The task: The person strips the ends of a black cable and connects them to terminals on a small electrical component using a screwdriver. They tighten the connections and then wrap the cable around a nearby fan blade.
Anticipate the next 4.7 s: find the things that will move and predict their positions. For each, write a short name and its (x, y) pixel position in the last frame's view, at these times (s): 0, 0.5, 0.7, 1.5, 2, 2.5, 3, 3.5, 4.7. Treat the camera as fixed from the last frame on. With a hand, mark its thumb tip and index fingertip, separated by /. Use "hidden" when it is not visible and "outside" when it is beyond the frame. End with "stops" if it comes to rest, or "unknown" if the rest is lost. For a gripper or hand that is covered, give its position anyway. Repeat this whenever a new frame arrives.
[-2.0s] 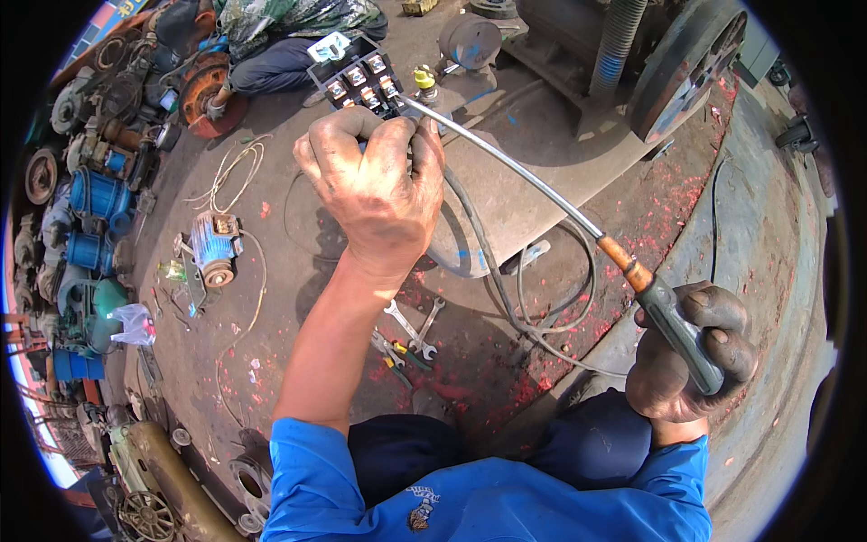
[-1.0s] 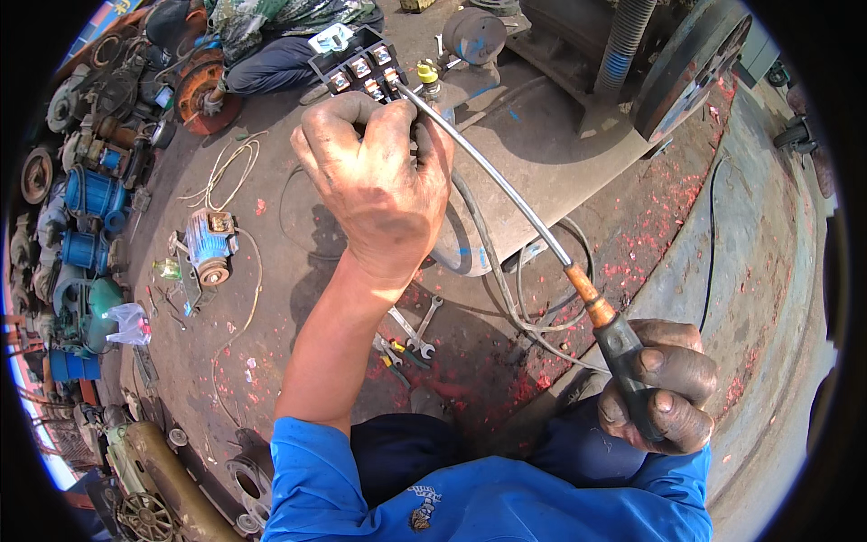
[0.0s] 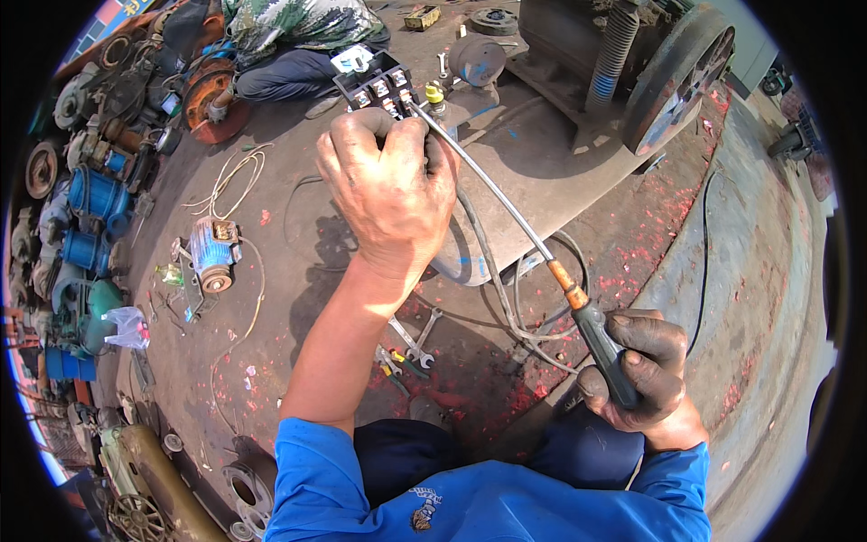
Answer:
long screwdriver with black and orange handle: (557, 270) (574, 255) (579, 258) (571, 264) (535, 281) (539, 165) (461, 134) (485, 234) (496, 231)
black power cable: (486, 252) (479, 251) (474, 257) (467, 256) (483, 259) (479, 258) (487, 259) (493, 255) (497, 255)
left hand: (429, 138)/(420, 131) (439, 179)/(429, 153) (452, 211)/(446, 192) (432, 202)/(414, 174) (441, 149)/(422, 117) (427, 152)/(414, 148) (418, 147)/(394, 130) (405, 152)/(381, 138) (402, 155)/(384, 140)
right hand: (572, 360)/(637, 359) (617, 383)/(650, 326) (608, 369)/(641, 336) (605, 383)/(624, 390) (562, 412)/(560, 431) (506, 169)/(502, 150) (420, 131)/(424, 113) (439, 138)/(438, 123) (428, 134)/(438, 132)

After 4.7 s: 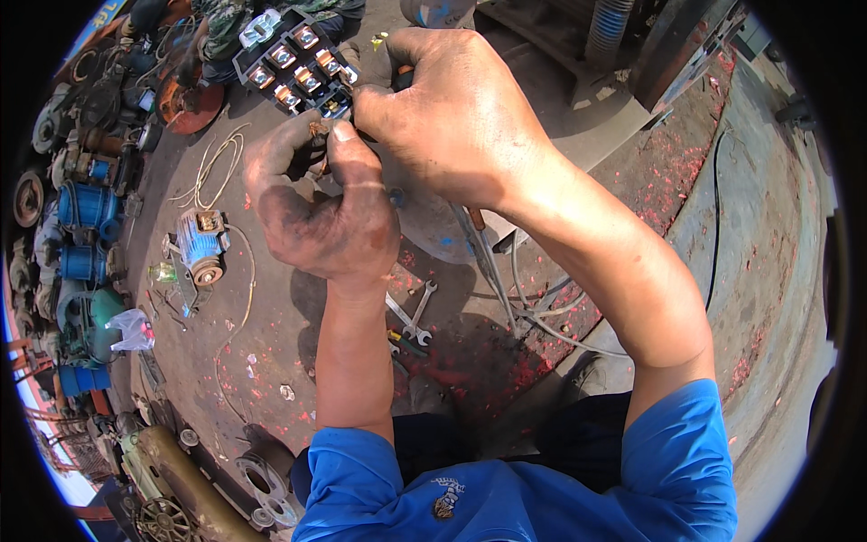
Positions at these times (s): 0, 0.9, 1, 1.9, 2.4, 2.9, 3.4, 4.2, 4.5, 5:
long screwdriver with black and orange handle: (475, 217) (456, 224) (454, 223) (475, 218) (552, 228) (678, 246) (646, 235) (604, 254) (598, 250) (599, 259)
black power cable: (477, 251) (479, 256) (481, 256) (482, 249) (456, 249) (455, 256) stops
left hand: (341, 132)/(310, 119) (344, 130)/(314, 118) (344, 129)/(314, 118) (366, 113)/(329, 109) (383, 102)/(357, 98) (389, 94)/(365, 97) (385, 93)/(362, 97) (394, 93)/(362, 98) stops
right hand: (372, 100)/(390, 95) (368, 87)/(380, 82) (366, 86)/(377, 81) (386, 90)/(371, 78) (602, 292)/(621, 247) (683, 394)/(729, 414) (651, 383)/(690, 384) (641, 374)/(648, 382) (632, 364)/(652, 383) (640, 359)/(657, 393)

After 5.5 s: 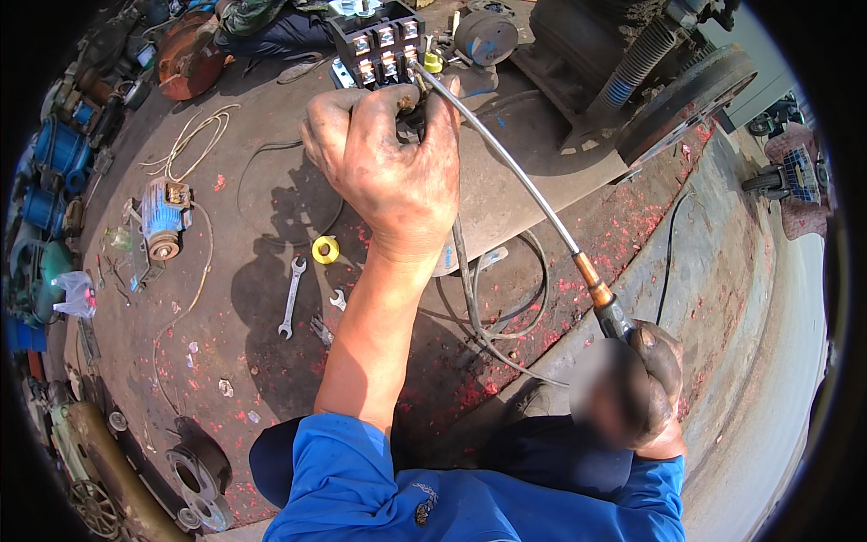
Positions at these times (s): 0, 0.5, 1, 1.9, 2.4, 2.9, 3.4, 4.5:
long screwdriver with black and orange handle: (584, 264) (578, 266) (586, 273) (608, 269) (591, 279) (569, 282) (573, 279) (605, 265)
black power cable: (462, 255) (459, 261) (448, 281) (442, 285) (448, 286) (457, 269) (456, 262) (457, 288)
right hand: (606, 360)/(635, 367) (600, 392)/(647, 367) (604, 393)/(670, 387) (612, 394)/(661, 362) (604, 440)/(625, 437) (567, 404)/(606, 421) (580, 416)/(609, 434) (602, 397)/(678, 368)

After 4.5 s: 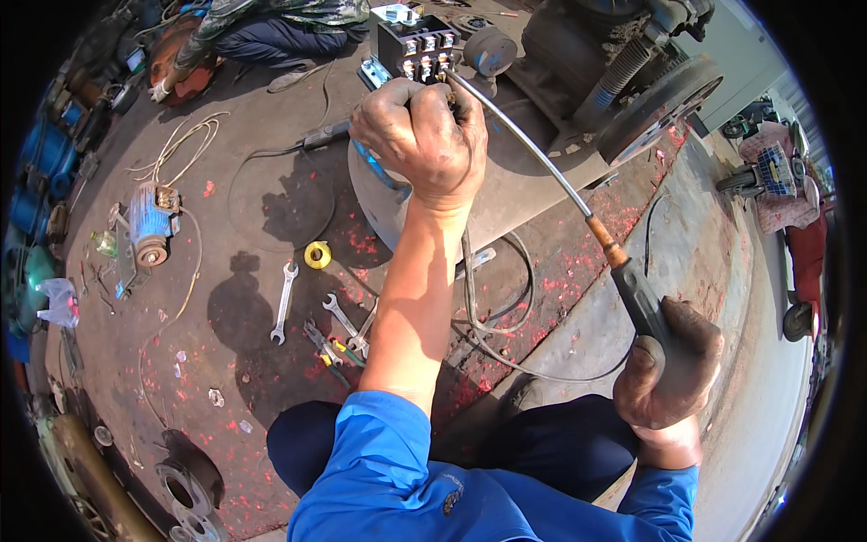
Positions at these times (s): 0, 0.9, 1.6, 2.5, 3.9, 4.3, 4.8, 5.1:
long screwdriver with black and orange handle: (597, 229) (553, 272) (566, 245) (564, 263) (551, 251) (570, 255) (550, 258) (562, 251)
black power cable: (469, 264) (621, 287) (460, 242) (494, 231) (446, 264) (444, 266) (467, 237) (488, 225)
left hand: (454, 86)/(449, 102) (447, 80)/(427, 102) (462, 86)/(445, 105) (443, 102)/(424, 102) (476, 121)/(473, 99) (480, 124)/(432, 90) (436, 119)/(419, 105) (394, 110)/(389, 107)
right hand: (609, 343)/(669, 303) (561, 372)/(576, 317) (590, 324)/(595, 281) (602, 326)/(596, 276) (579, 341)/(597, 286) (597, 358)/(645, 327) (561, 373)/(620, 358) (586, 367)/(653, 351)

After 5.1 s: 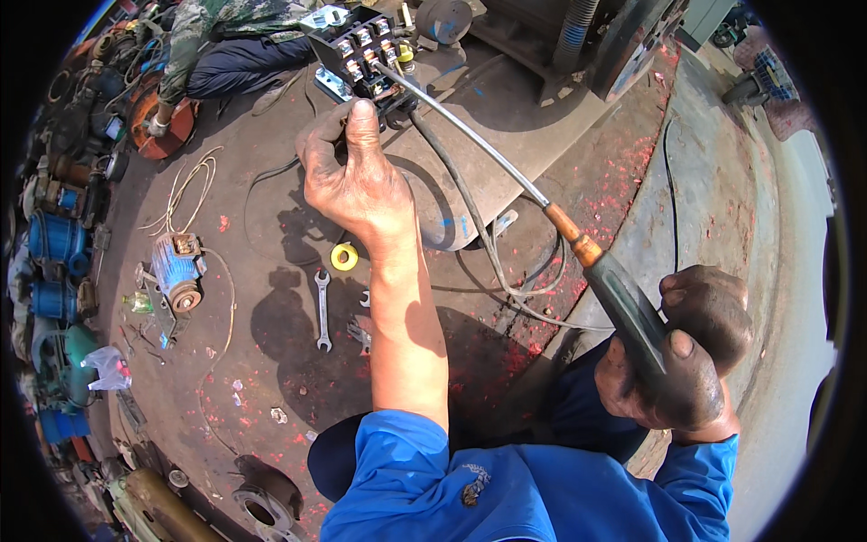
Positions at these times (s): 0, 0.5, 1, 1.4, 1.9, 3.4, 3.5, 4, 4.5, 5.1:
long screwdriver with black and orange handle: (559, 220) (623, 247) (550, 219) (510, 206) (496, 126) (498, 114) (516, 196) (513, 108) (535, 152) (464, 157)
black power cable: (473, 210) (495, 198) (468, 205) (455, 199) (445, 206) (450, 215) (452, 214) (440, 291) (456, 307) (413, 266)
left hand: (359, 110)/(354, 108) (384, 122)/(371, 91) (428, 118)/(436, 95) (429, 120)/(432, 104) (431, 118)/(433, 102) (431, 127)/(434, 110) (436, 125)/(436, 109) (443, 122)/(444, 112) (459, 106)/(457, 102) (408, 116)/(400, 104)
right hand: (612, 337)/(674, 326) (680, 415)/(704, 425) (476, 131)/(465, 95) (459, 103)/(467, 132) (461, 108)/(463, 99) (452, 117)/(463, 123) (454, 91)/(464, 128) (466, 102)/(475, 103) (483, 71)/(487, 57) (418, 49)/(433, 56)

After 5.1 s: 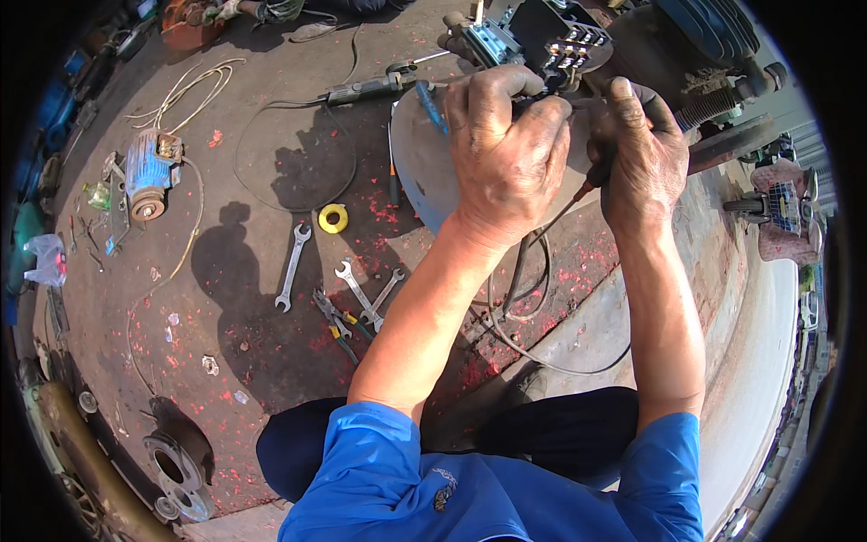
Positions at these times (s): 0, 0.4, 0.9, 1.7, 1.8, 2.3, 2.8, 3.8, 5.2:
long screwdriver with black and orange handle: (585, 188) (615, 135) (601, 128) (579, 117) (582, 117) (579, 114) (574, 105) (596, 142) (700, 265)
black power cable: (518, 271) (569, 246) (591, 283) (583, 282) (585, 283) (585, 283) (592, 291) (589, 279) (559, 271)
left hand: (554, 123)/(565, 111) (556, 125)/(561, 112) (557, 85)/(552, 76) (533, 106)/(552, 85) (534, 107)/(558, 85) (536, 111)/(550, 84) (565, 129)/(556, 84) (553, 116)/(540, 91) (564, 95)/(556, 91)
right hand: (611, 81)/(601, 88) (581, 106)/(583, 99) (551, 114)/(572, 101) (565, 109)/(578, 111) (570, 109)/(582, 111) (568, 109)/(575, 108) (567, 102)/(566, 103) (581, 135)/(587, 105) (701, 355)/(745, 357)

